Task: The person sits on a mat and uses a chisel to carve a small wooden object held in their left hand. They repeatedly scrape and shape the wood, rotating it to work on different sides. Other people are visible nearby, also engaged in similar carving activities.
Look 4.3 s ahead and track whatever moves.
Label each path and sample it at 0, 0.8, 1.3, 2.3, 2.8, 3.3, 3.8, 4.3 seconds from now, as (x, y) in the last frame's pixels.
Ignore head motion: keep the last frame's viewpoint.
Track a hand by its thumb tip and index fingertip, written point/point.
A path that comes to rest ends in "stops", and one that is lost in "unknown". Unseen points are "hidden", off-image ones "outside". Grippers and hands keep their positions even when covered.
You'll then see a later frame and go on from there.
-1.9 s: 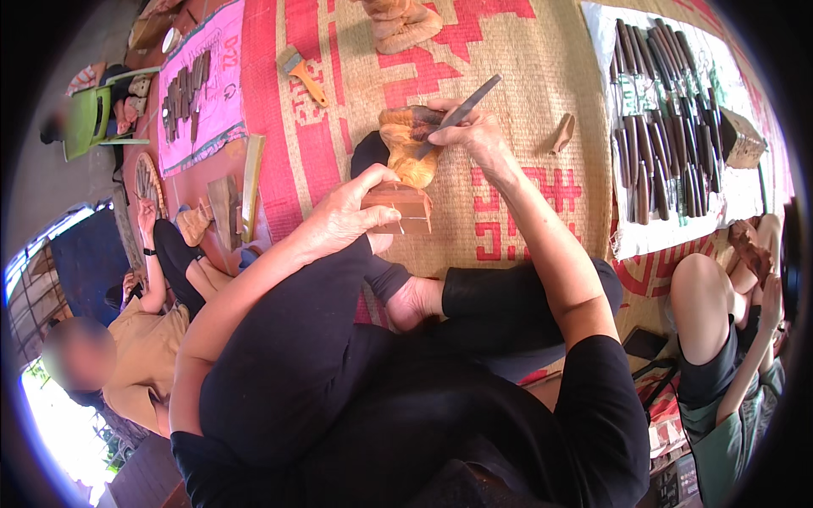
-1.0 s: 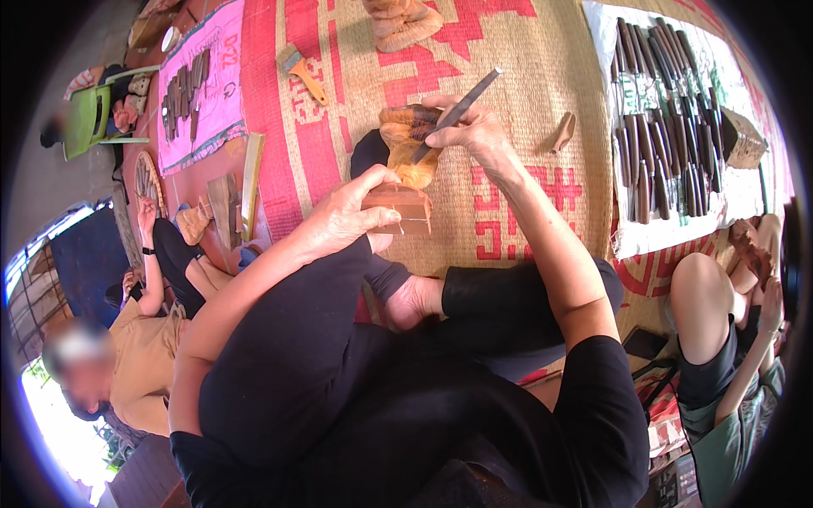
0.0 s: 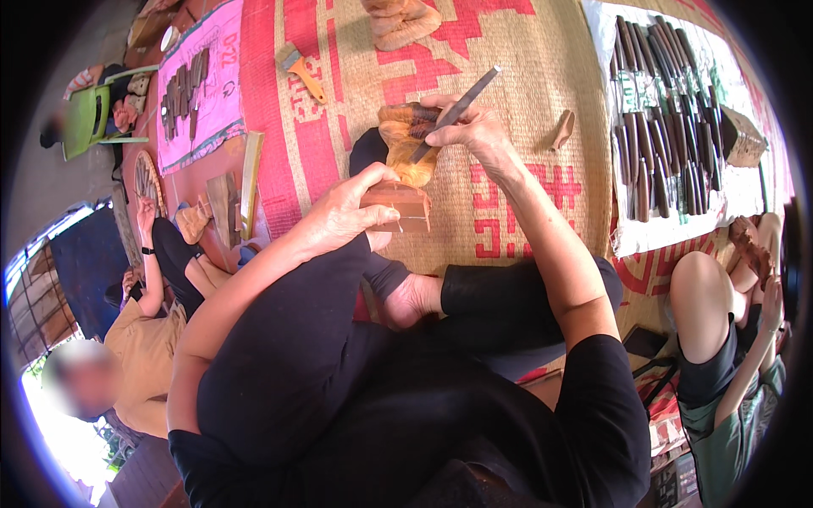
dark flat metal chisel: (457, 112) (459, 111) (463, 108) (463, 109) (467, 107) (470, 103) (478, 105) (475, 109)
left hand: (401, 212)/(396, 191) (399, 210)/(397, 188) (398, 211)/(396, 187) (398, 211)/(399, 189) (396, 211)/(398, 186) (401, 211)/(405, 187) (408, 205)/(409, 173) (403, 209)/(402, 177)
right hand: (433, 138)/(429, 103) (434, 135)/(433, 102) (436, 135)/(434, 101) (438, 134)/(436, 104) (439, 130)/(439, 101) (440, 132)/(434, 103) (456, 123)/(461, 120) (453, 124)/(457, 122)

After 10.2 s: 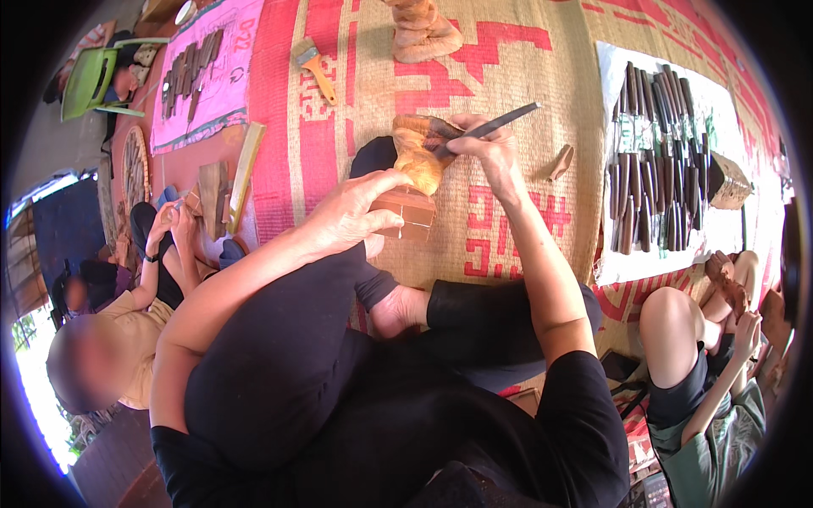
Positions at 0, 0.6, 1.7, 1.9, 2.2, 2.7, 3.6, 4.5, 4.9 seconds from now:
dark flat metal chisel: (488, 128) (490, 128) (489, 127) (511, 120) (514, 120) (499, 121) (504, 119) (495, 121) (494, 122)
right hand: (455, 144)/(456, 134) (461, 139)/(468, 135) (459, 137)/(463, 133) (470, 130)/(474, 127) (474, 127)/(477, 122) (471, 132)/(467, 123) (473, 131)/(469, 119) (466, 139)/(461, 125) (466, 137)/(464, 129)

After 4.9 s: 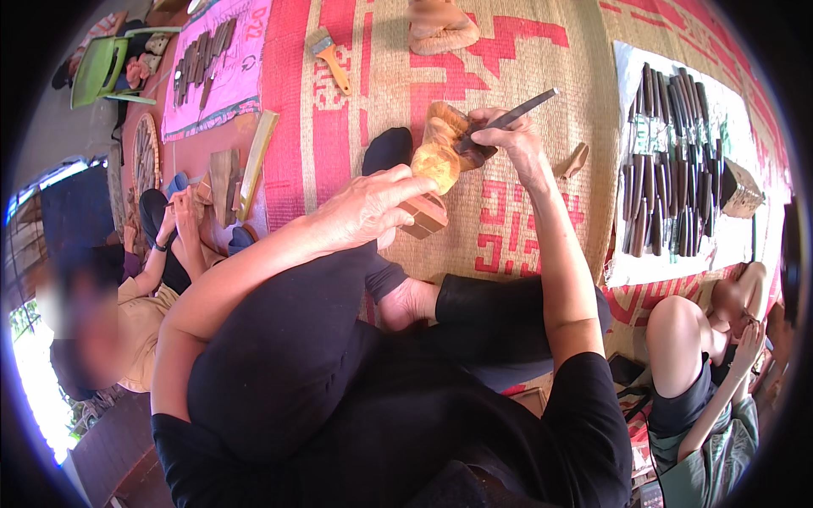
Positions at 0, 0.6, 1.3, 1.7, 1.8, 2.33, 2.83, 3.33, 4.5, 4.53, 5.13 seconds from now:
dark flat metal chisel: (509, 117) (516, 115) (509, 118) (514, 115) (521, 114) (503, 120) (520, 113) (520, 113) (497, 120) (500, 119) (527, 109)
left hand: (405, 219)/(433, 188) (403, 219)/(433, 188) (401, 216)/(434, 189) (401, 216)/(436, 190) (401, 216)/(436, 191) (402, 219)/(435, 192) (398, 216)/(432, 191) (401, 224)/(428, 192) (410, 219)/(434, 187) (411, 216)/(436, 185) (430, 210)/(448, 173)
right hand: (481, 131)/(479, 123) (488, 126)/(487, 119) (484, 132)/(482, 124) (487, 131)/(481, 121) (489, 128)/(487, 121) (478, 135)/(474, 127) (491, 128)/(488, 119) (486, 130)/(485, 123) (469, 140)/(469, 136) (469, 141)/(469, 136) (497, 116)/(493, 109)

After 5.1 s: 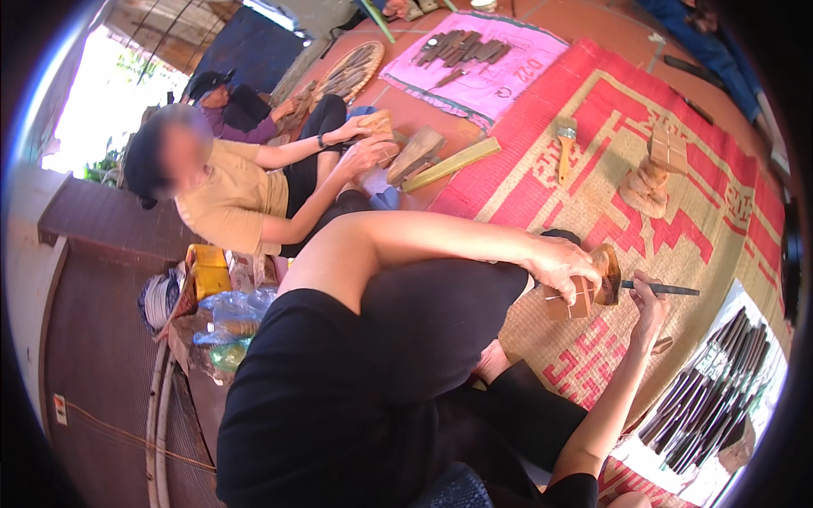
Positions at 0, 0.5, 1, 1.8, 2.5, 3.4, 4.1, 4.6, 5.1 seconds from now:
carved wooden figurine with block base and dark patch: (593, 279) (597, 267) (603, 265) (603, 265) (603, 265) (603, 265) (578, 264) (544, 284) (564, 295)
dark flat metal chisel: (659, 288) (676, 302) (660, 341) (633, 381) (621, 394) (611, 390) (607, 371) (602, 372) (604, 362)
left hand: (567, 305)/(593, 291) (591, 270)/(621, 246) (538, 114)/(547, 122) (369, 190)/(383, 191) (470, 323)/(480, 313) (610, 304)/(647, 265) (569, 278)/(588, 249) (519, 292)/(538, 256) (550, 302)/(581, 264)
right hand: (640, 279)/(640, 273) (658, 288)/(659, 289) (642, 327)/(643, 329) (619, 367)/(621, 368) (609, 374)/(609, 376) (595, 371)/(596, 372) (592, 354)/(591, 359) (592, 349)/(595, 346) (592, 339)/(600, 333)

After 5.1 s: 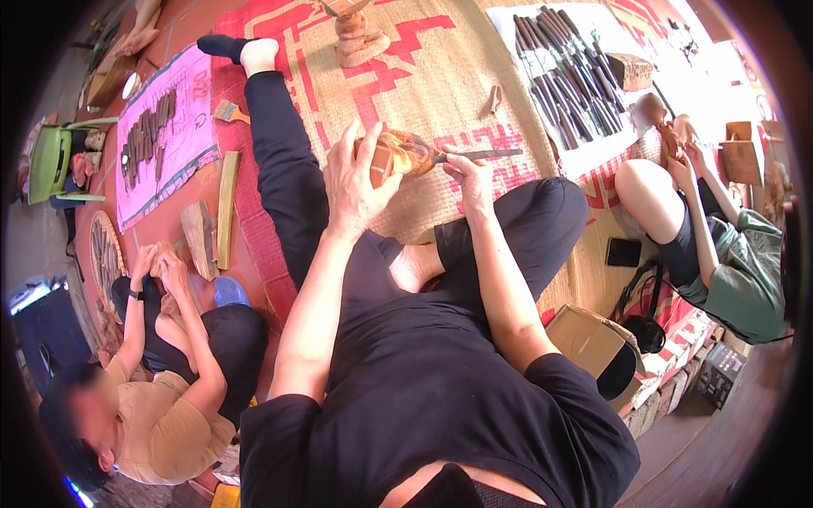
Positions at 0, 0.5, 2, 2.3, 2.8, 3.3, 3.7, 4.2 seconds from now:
carved wooden figurine with block base and dark patch: (395, 156) (410, 155) (377, 180) (380, 175) (375, 175) (380, 175) (384, 171) (389, 165)
dark flat metal chisel: (479, 155) (479, 156) (468, 146) (471, 138) (473, 144) (473, 140) (471, 143) (477, 146)
left hand: (395, 176)/(377, 126) (405, 166)/(405, 117) (407, 186)/(390, 148) (406, 183)/(388, 148) (403, 183)/(381, 149) (405, 182)/(387, 147) (408, 181)/(391, 145) (405, 179)/(392, 141)
right hand: (452, 156)/(450, 147) (449, 157)/(448, 152) (438, 152)/(440, 139) (435, 148)/(438, 136) (435, 151)/(433, 139) (438, 144)/(437, 137) (439, 151)/(439, 141) (446, 149)/(445, 142)

